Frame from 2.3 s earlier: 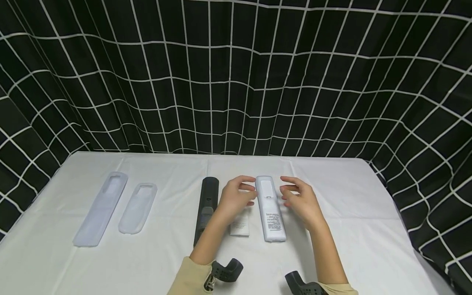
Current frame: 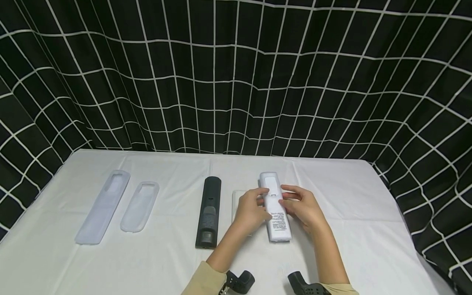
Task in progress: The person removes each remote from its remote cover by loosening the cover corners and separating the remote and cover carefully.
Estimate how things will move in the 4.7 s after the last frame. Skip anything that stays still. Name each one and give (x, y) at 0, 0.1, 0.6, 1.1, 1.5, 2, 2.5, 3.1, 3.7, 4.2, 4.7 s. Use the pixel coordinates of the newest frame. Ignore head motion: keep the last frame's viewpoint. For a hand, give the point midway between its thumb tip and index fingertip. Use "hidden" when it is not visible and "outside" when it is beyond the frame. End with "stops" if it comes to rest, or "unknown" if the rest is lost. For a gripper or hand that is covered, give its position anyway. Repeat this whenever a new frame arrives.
left hand: (276, 198) (276, 198) (272, 190) (270, 185) (272, 185) (274, 185) (276, 180) (277, 177) (279, 175) (279, 174) (281, 172)
right hand: (287, 190) (287, 190) (287, 189) (287, 186) (287, 185) (290, 183) (291, 181) (292, 178) (295, 174) stops

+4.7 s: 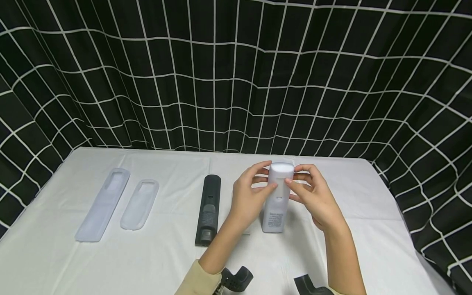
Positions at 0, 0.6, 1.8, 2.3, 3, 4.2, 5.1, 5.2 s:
left hand: (281, 171) (283, 172) (284, 173) (286, 176) stops
right hand: (294, 173) (295, 171) (297, 167) (301, 169) (305, 172) (307, 173) (303, 171) (302, 168)

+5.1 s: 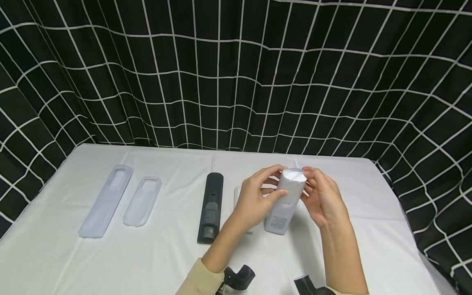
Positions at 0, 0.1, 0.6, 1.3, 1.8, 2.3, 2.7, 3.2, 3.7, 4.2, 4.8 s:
left hand: (292, 177) (291, 177) (291, 176) (291, 175) (289, 180) (288, 181) (287, 180) (286, 180) (285, 175) stops
right hand: (306, 169) (305, 167) (299, 171) (301, 173) (302, 174) (300, 174) (297, 173) (297, 174) stops

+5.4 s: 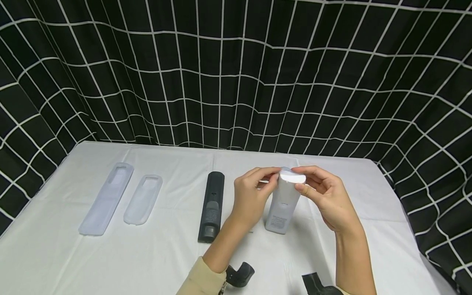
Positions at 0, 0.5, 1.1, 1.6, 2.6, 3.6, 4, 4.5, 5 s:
long white remote control: (285, 202) (285, 201) (284, 201) (284, 201) (285, 201) (286, 199) (283, 189) stops
translucent silicone remote cover: (283, 202) (283, 202) (282, 202) (282, 202) (283, 202) (285, 200) (282, 190) stops
left hand: (285, 170) (285, 169) (283, 170) (283, 171) (284, 170) (289, 188) (285, 180) stops

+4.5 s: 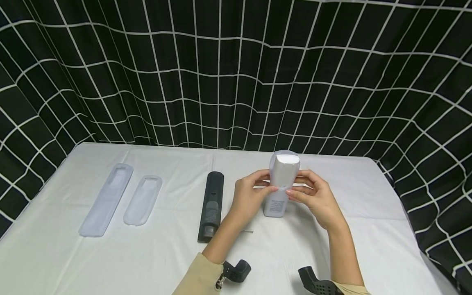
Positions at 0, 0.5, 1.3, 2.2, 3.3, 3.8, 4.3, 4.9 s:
left hand: (282, 177) (283, 180) (282, 183) (281, 185) stops
right hand: (294, 181) (292, 182) (293, 188) (293, 190) (292, 195) (291, 196) (292, 197) (291, 192)

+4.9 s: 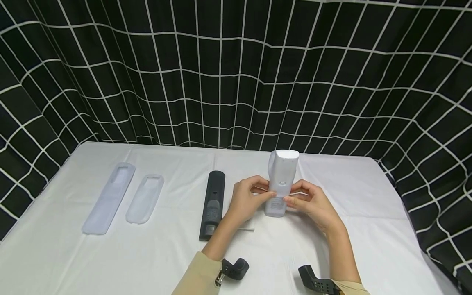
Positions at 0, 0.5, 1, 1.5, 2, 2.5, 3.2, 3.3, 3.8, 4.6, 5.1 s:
long white remote control: (282, 184) (285, 182) (287, 181) (290, 182) (292, 184) (294, 183) (299, 178) (300, 177) (298, 172) (295, 177) (290, 183)
translucent silicone remote cover: (279, 187) (282, 185) (283, 184) (284, 184) (286, 185) (287, 184) (292, 179) (293, 178) (291, 172) (287, 177) (283, 183)
left hand: (280, 186) (284, 182) (284, 181) (284, 181) (285, 182) (286, 181) (285, 178) (285, 178) (281, 175) (275, 177) (272, 178)
right hand: (292, 192) (298, 184) (305, 175) (316, 169) (318, 166) (320, 166) (333, 162) (334, 162) (337, 165) (325, 171) (317, 182)

